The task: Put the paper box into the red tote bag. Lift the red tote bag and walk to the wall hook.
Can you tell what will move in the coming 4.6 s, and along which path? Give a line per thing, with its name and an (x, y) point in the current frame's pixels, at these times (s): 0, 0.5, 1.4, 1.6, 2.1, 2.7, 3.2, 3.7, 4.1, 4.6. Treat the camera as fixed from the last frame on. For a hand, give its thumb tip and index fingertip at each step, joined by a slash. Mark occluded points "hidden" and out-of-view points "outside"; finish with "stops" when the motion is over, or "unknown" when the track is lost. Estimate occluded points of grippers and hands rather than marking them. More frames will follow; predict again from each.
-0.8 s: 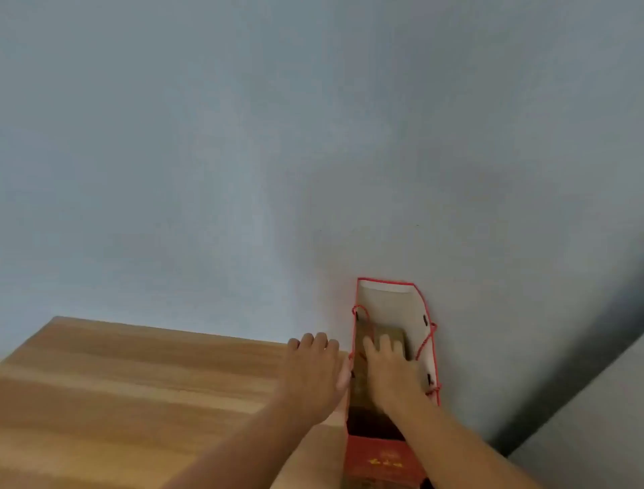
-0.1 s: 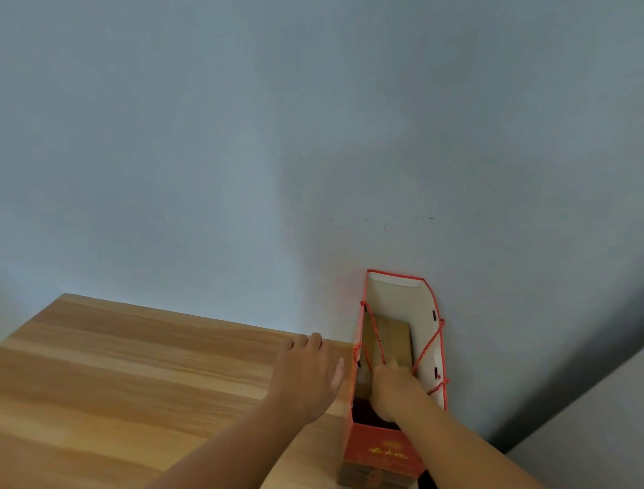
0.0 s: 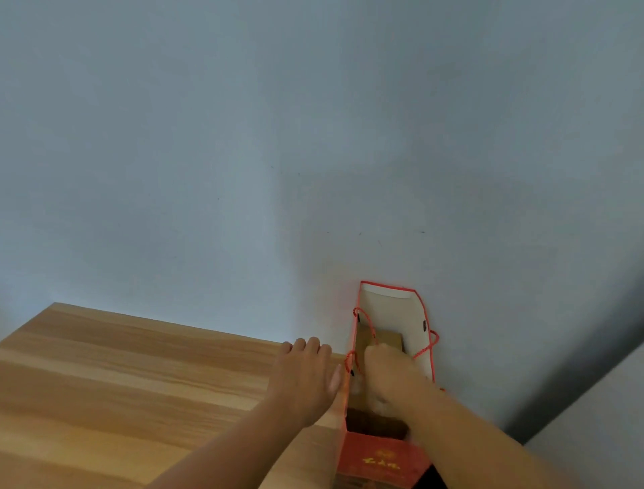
red paper tote bag: (388, 393) (358, 397) outside outside outside outside outside outside outside outside
brown paper box: (376, 368) (352, 386) hidden hidden hidden hidden hidden hidden hidden hidden
left hand: (340, 364)/(324, 350) (381, 307)/(357, 303) outside outside outside outside outside outside outside outside
right hand: (378, 373)/(374, 365) (363, 287)/(358, 283) outside outside outside outside outside outside outside outside

